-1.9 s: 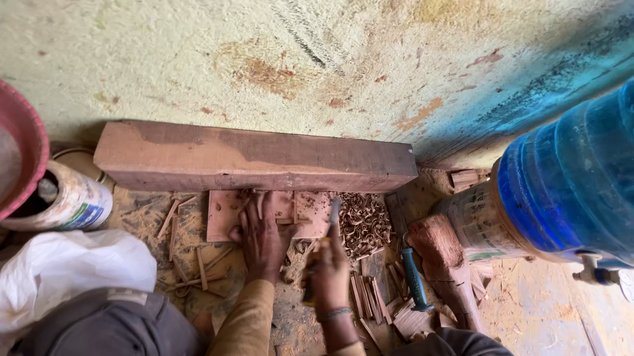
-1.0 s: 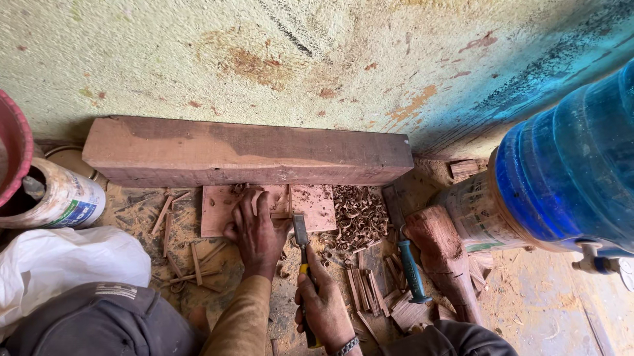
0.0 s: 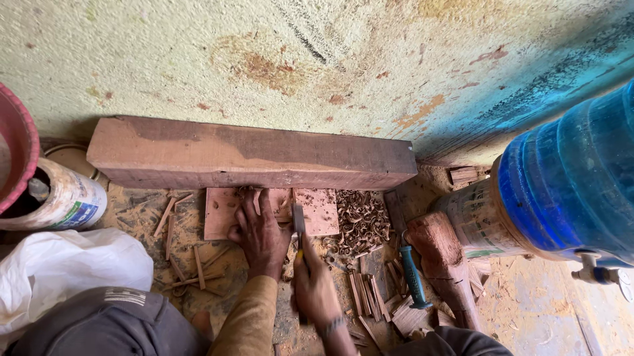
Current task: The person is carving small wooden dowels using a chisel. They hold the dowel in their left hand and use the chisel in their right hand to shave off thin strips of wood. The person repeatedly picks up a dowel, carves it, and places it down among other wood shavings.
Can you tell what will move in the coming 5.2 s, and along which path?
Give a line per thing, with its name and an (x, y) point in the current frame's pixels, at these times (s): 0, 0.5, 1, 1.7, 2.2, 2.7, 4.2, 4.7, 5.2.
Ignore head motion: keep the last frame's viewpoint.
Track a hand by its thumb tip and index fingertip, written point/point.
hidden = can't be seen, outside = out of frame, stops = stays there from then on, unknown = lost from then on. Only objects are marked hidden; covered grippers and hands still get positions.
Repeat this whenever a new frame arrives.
yellow-handled chisel: (299, 257) (302, 254) (302, 248) (345, 268) (344, 284) (361, 274) (441, 280) (431, 280) (425, 280)
thin wooden dowel: (292, 201) (292, 197) (293, 198) (292, 202) (327, 192) (278, 213) (373, 278) (392, 268) (394, 267)
left hand: (290, 233)/(263, 191) (291, 226)/(262, 188) (299, 226)/(262, 186) (287, 207)/(287, 192) (302, 181)/(299, 162) (271, 208)/(274, 177) (364, 284)/(370, 275) (376, 267)/(384, 241) (380, 264)/(383, 232)
right hand: (301, 257)/(305, 233) (306, 252)/(307, 229) (303, 248)/(305, 223) (342, 270)/(349, 245) (342, 291)/(347, 262) (357, 282)/(359, 266) (440, 289)/(435, 264) (431, 288)/(423, 268) (425, 288)/(418, 271)

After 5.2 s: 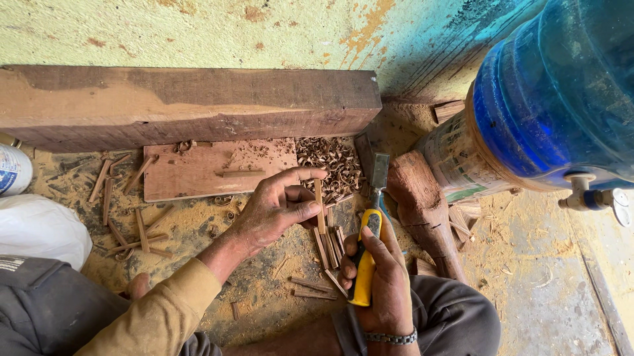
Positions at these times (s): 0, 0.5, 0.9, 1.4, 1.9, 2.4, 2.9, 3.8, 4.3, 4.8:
yellow-handled chisel: (371, 222) (366, 223) (361, 224) (378, 221) (393, 221) (392, 221) (393, 223) (369, 220) (334, 218) (272, 232)
thin wooden dowel: (319, 205) (314, 202) (311, 197) (296, 215) hidden hidden hidden (281, 245) stops
thin wooden dowel: (311, 285) (311, 285) (311, 285) (311, 285) (311, 285) (327, 256) (346, 220) (230, 156) stops
left hand: (316, 208)/(324, 174) (322, 209)/(321, 174) (314, 196)/(317, 168) (301, 217)/(308, 201) (308, 267)/(322, 257) (315, 279)/(330, 278) (341, 227)/(352, 212) (233, 167)/(230, 161) (241, 178)/(226, 155) (243, 182)/(201, 144)
right hand: (369, 231)/(366, 214) (363, 232)/(363, 211) (359, 232)/(358, 211) (377, 229)/(372, 211) (397, 229)/(387, 219) (393, 230)/(388, 211) (394, 230)/(388, 211) (369, 231)/(367, 209) (328, 228)/(335, 203) (276, 244)/(280, 218)

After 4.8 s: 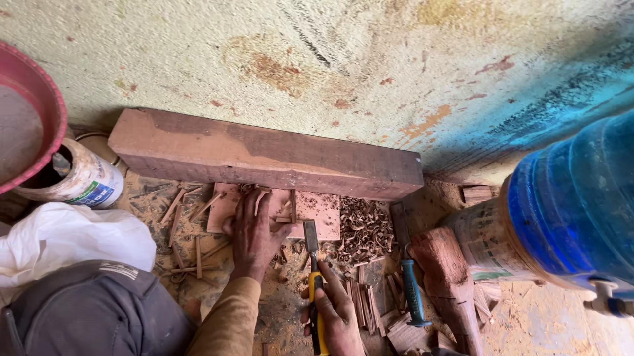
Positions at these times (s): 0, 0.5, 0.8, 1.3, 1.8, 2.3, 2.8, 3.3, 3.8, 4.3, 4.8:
yellow-handled chisel: (315, 280) (302, 283) (299, 283) (290, 281) (318, 261) (298, 276) (290, 270) (287, 273) (293, 263) (291, 262) (293, 270)
left hand: (295, 228)/(267, 190) (290, 230)/(268, 190) (289, 229)/(267, 189) (290, 229)/(267, 190) (295, 229)/(263, 190) (292, 226)/(263, 189) (292, 222)/(261, 187) (291, 217)/(257, 184) (290, 217)/(255, 183) unknown
right hand: (319, 292)/(322, 268) (297, 291)/(309, 267) (295, 290)/(307, 266) (284, 289)/(298, 266) (313, 256)/(325, 237) (294, 283)/(305, 260) (286, 274)/(299, 249) (289, 277)/(300, 247) (286, 270)/(294, 245) (289, 261)/(299, 235) (290, 259)/(299, 237)

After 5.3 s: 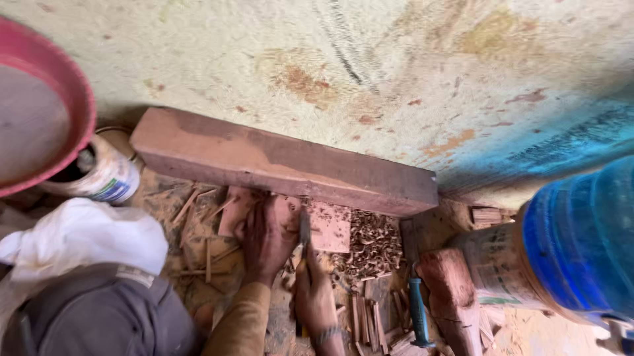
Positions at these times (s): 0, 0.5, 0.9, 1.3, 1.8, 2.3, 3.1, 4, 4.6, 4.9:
yellow-handled chisel: (302, 263) (303, 251) (310, 286) (305, 269) (306, 253) (349, 293) (323, 293) (300, 286) (306, 273) (309, 287)
left hand: (303, 235)/(271, 195) (302, 238)/(271, 197) (304, 240)/(272, 197) (311, 234)/(270, 197) (305, 237)/(271, 200) (300, 227)/(300, 215) (306, 243)/(286, 204) (303, 237)/(281, 205) stops
right hand: (303, 266)/(308, 245) (302, 250)/(309, 230) (306, 289)/(315, 266) (306, 264)/(312, 243) (306, 251)/(312, 231) (344, 294)/(352, 276) (318, 298)/(329, 276) (295, 288)/(310, 259) (302, 270)/(309, 252) (302, 293)/(325, 262)

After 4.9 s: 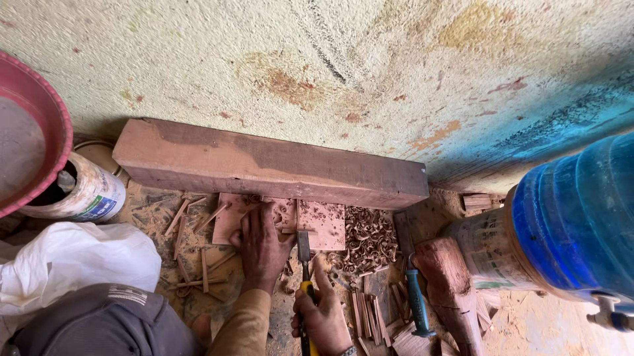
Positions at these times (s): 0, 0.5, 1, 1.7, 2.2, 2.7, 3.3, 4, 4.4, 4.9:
yellow-handled chisel: (306, 287) (303, 283) (299, 275) (300, 264) (325, 284) (312, 294) (305, 277) (303, 273) (302, 251) (302, 270)
right hand: (299, 293)/(320, 260) (300, 281)/(313, 256) (299, 271)/(309, 250) (299, 259)/(310, 238) (322, 296)/(321, 279) (317, 314)/(324, 286) (309, 295)/(315, 272) (303, 286)/(307, 261) (305, 270)/(311, 247) (305, 272)/(310, 253)

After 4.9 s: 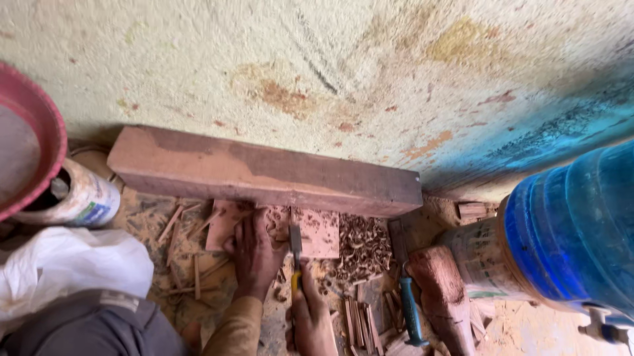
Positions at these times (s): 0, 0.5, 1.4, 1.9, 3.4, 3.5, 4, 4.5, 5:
yellow-handled chisel: (296, 279) (296, 264) (294, 265) (332, 269) (295, 302) (295, 300) (289, 297) (290, 275) (290, 278)
left hand: (294, 243)/(261, 207) (296, 247)/(261, 212) (292, 252)/(257, 210) (293, 254)/(261, 210) (281, 252)/(267, 213) (280, 252)/(266, 212) (283, 248)/(263, 210) (276, 252)/(261, 211) (281, 247)/(264, 210)
right hand: (299, 281)/(304, 262) (296, 275)/(302, 251) (296, 277)/(303, 254) (337, 282)/(337, 262) (294, 316)/(304, 292) (293, 314)/(304, 290) (289, 310)/(296, 286) (291, 287)/(299, 267) (291, 277)/(299, 257)

